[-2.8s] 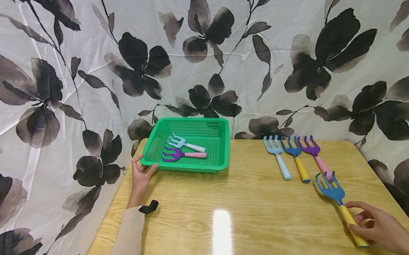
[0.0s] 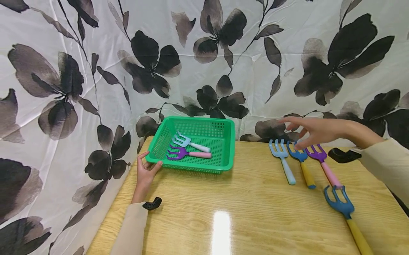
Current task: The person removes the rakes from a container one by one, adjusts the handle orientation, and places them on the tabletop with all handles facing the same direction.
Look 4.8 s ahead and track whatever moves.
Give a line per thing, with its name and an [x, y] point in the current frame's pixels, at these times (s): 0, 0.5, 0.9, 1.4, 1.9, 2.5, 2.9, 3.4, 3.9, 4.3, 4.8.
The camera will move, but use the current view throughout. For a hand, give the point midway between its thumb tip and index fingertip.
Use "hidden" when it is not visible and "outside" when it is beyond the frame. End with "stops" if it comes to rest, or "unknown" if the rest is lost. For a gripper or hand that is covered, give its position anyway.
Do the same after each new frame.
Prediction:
light blue toy rake: [191, 144] [191, 144] [191, 144] [191, 144] [191, 144] [191, 143] [191, 143] [192, 143] [193, 136] [206, 127] [237, 125]
right hand: [291, 135] [245, 124] [217, 125] [200, 130] [196, 140] [198, 145] [198, 145] [199, 145] [201, 138] [214, 130] [245, 128]

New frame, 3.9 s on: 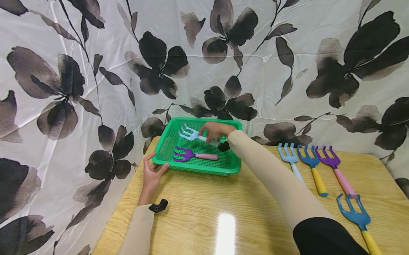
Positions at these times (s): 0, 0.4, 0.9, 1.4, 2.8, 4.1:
light blue toy rake: [200, 137] [214, 129] [245, 127] [276, 134] [334, 192] [339, 225]
right hand: [207, 139] [222, 132] [253, 130] [285, 140] [341, 200] [343, 233]

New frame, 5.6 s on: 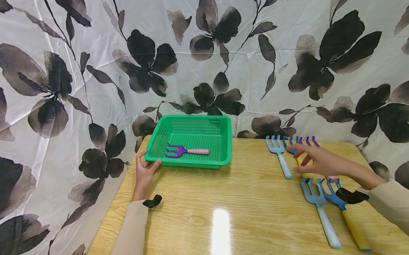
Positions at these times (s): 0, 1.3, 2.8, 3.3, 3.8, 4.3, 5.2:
purple rake with pink handle: [187, 151] [187, 151] [188, 150] [188, 151] [189, 149] [192, 137] [225, 126]
right hand: [295, 160] [206, 135] [195, 151] [195, 152] [196, 150] [199, 138] [233, 128]

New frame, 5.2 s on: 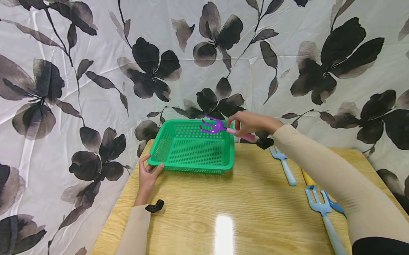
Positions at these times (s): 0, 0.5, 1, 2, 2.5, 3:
purple rake with pink handle: [228, 130] [255, 132] [282, 147] [306, 194] [303, 212] hidden
right hand: [236, 132] [264, 136] [290, 152] [312, 201] [308, 217] unknown

